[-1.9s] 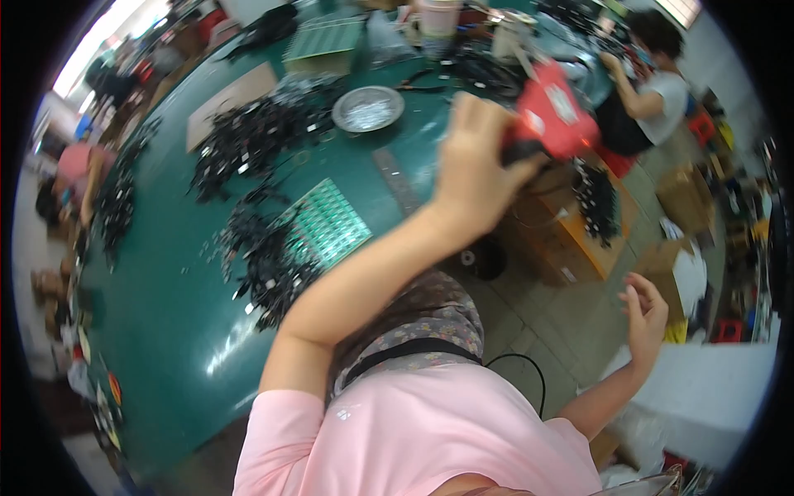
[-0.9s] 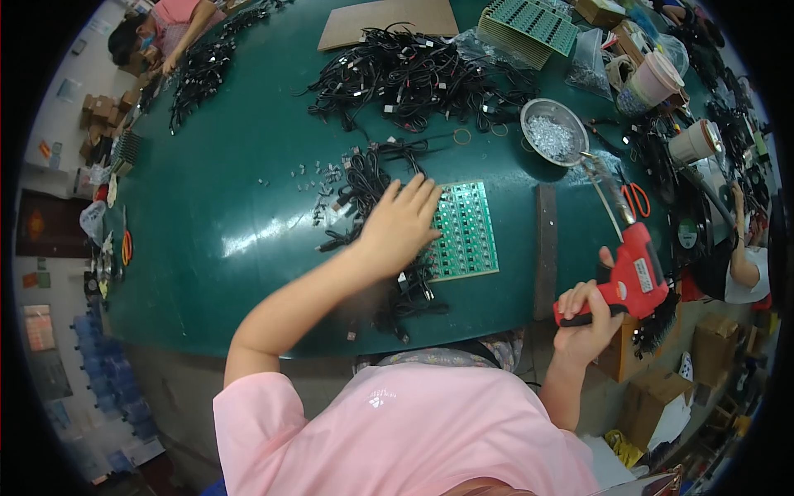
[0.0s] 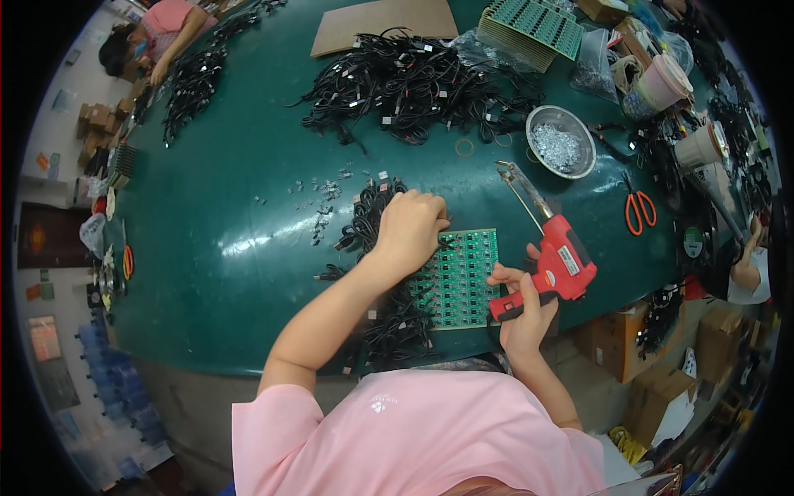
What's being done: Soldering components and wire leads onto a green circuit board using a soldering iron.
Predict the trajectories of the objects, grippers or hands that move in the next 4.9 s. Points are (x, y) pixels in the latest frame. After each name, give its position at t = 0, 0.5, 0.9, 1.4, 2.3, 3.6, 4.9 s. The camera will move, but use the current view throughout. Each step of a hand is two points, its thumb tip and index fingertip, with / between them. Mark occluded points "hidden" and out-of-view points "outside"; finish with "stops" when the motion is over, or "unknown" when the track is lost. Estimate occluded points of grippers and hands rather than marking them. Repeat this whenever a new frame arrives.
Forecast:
red soldering gun: (562, 255) (558, 234) (521, 223) (516, 236) (582, 294) (563, 308) (553, 314)
coiled black USB cable: (403, 213) (396, 211) (394, 226) (400, 223) (397, 213) stops
left hand: (446, 225)/(440, 220) (435, 217)/(440, 206) (451, 256)/(452, 248) (448, 272)/(450, 263) (450, 256)/(451, 249) (458, 256)/(455, 249) (457, 254)/(455, 248)
right hand: (526, 273)/(531, 245) (514, 255)/(525, 227) (467, 254)/(478, 235) (464, 269)/(470, 257) (559, 322)/(556, 294) (550, 334)/(543, 323) (540, 340)/(535, 342)

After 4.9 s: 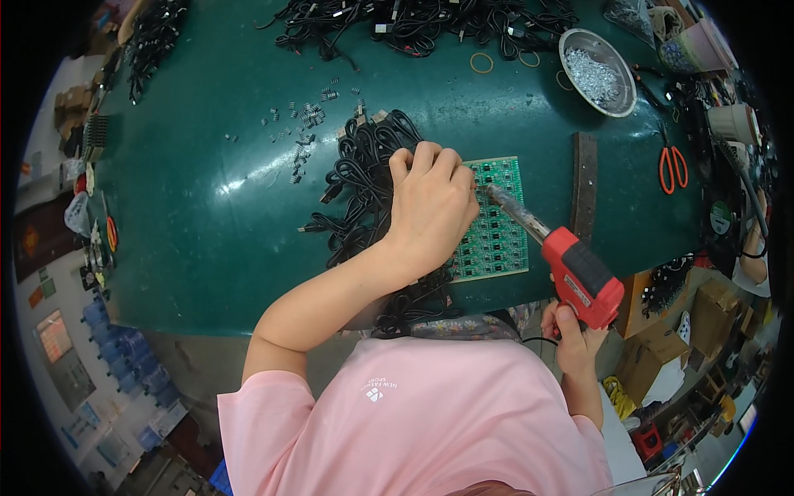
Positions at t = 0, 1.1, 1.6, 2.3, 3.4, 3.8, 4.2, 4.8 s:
red soldering gun: (578, 273) (597, 290) (579, 293) (579, 296) (578, 281) (581, 280) (573, 279) (568, 277)
coiled black USB cable: (396, 135) (397, 136) (400, 136) (399, 134) (402, 122) stops
left hand: (468, 191)/(465, 185) (449, 199)/(467, 186) (459, 200)/(474, 188) (464, 194)/(470, 190) (456, 176)/(462, 172) (456, 183)/(463, 178) stops
right hand: (562, 303)/(555, 302) (574, 319)/(564, 289) (559, 322)/(551, 289) (559, 324)/(550, 291) (554, 307)/(547, 280) (556, 306)/(548, 279) (554, 304)/(542, 281) (544, 304)/(538, 289)

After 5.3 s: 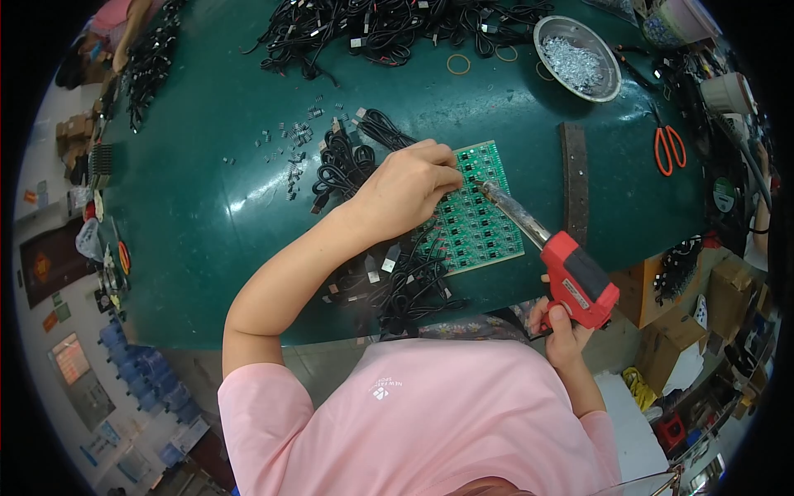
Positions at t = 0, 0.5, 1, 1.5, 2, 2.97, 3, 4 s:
red soldering gun: (576, 275) (567, 272) (641, 235) (623, 255) (578, 274) (587, 272) (595, 267) (657, 199)
left hand: (447, 188)/(459, 180) (448, 188)/(460, 180) (446, 189)/(458, 180) (432, 214)/(455, 190) (436, 216)/(454, 190) (438, 216)/(455, 192) (438, 215)/(455, 192) outside
right hand: (553, 305)/(546, 288) (543, 301)/(539, 287) (601, 267)/(612, 229) (596, 288)/(597, 250) (558, 305)/(554, 280) (558, 299)/(555, 302) (564, 295)/(560, 299) (633, 222)/(631, 198)

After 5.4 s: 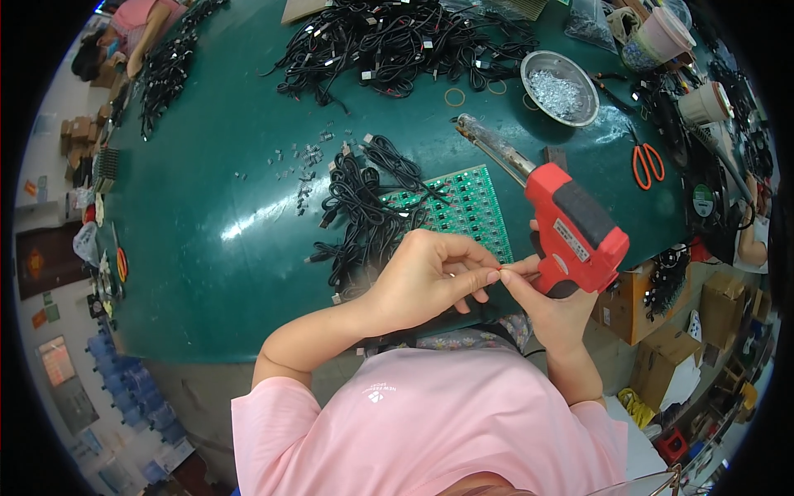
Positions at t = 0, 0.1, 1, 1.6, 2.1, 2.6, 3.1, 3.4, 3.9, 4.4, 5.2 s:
red soldering gun: (571, 223) (569, 226) (585, 278) (570, 271) (581, 272) (578, 275) (572, 287) (567, 287) (565, 286) (568, 289) (561, 288)
coiled black USB cable: (403, 275) (403, 276) (391, 240) (389, 239) (389, 239) (389, 239) (397, 258) stops
left hand: (496, 275)/(494, 273) (495, 273)/(494, 272) (450, 211)/(448, 206) (453, 211)/(449, 207) unknown
right hand: (509, 269)/(516, 258) (507, 271)/(513, 262) (553, 312)/(562, 282) (546, 300)/(545, 291) (555, 303)/(557, 276) (554, 304)/(555, 278) (546, 314)/(546, 291) (537, 317)/(539, 296) (538, 313)/(538, 306) (539, 315)/(541, 294) (532, 317)/(532, 306)

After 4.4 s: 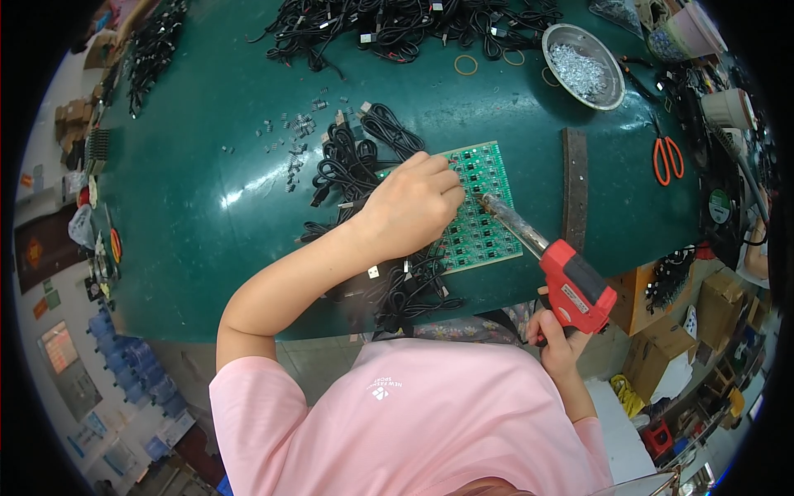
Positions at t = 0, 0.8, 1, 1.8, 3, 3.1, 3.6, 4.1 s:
red soldering gun: (576, 284) (569, 282) (585, 282) (665, 153) (571, 205) (564, 206) (563, 203) (588, 225)
coiled black USB cable: (396, 242) (395, 243) (396, 241) (393, 219) hidden hidden hidden hidden
coiled black USB cable: hidden hidden hidden (384, 140) (419, 274) (417, 276) (415, 275) (416, 241)
left hand: (450, 204)/(455, 196) (455, 197)/(453, 192) (454, 195)/(452, 190) (452, 123)/(458, 101) (492, 248)/(475, 241) (490, 254)/(476, 246) (483, 254)/(484, 242) (458, 213)/(456, 205)
right hand: (544, 309)/(546, 286) (536, 310)/(537, 297) (551, 308)/(556, 277) (636, 172)/(631, 178) (511, 254)/(527, 224) (508, 256)/(521, 232) (505, 253)/(515, 243) (541, 260)/(549, 237)

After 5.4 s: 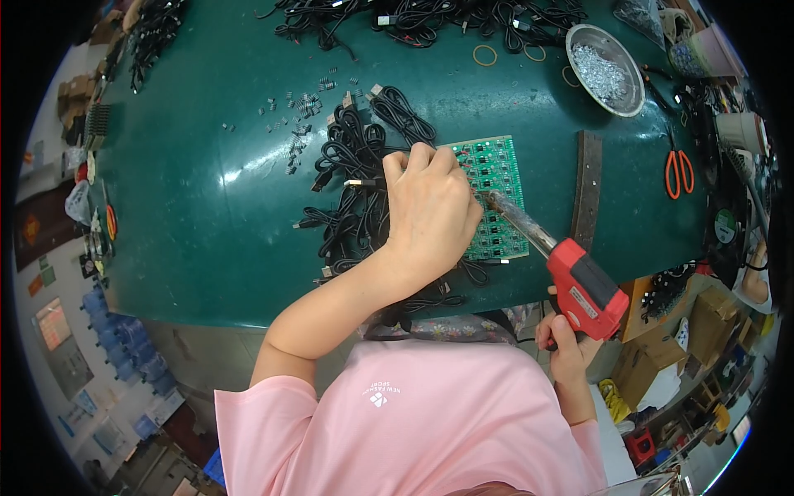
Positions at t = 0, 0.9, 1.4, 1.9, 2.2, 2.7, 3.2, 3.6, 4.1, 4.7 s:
red soldering gun: (584, 285) (590, 290) (584, 301) (580, 298) (576, 296) (597, 293) (613, 263) (620, 259) (626, 236) (587, 205)
coiled black USB cable: hidden hidden hidden hidden hidden hidden (417, 3) outside (431, 227) (426, 262)
right hand: (554, 316)/(558, 293) (555, 320)/(562, 288) (554, 329)/(554, 296) (550, 326)/(549, 301) (547, 325)/(547, 307) (563, 320)/(568, 287) (581, 288)/(587, 255) (589, 279)/(595, 252) (578, 253)/(587, 221) (512, 253)/(546, 204)

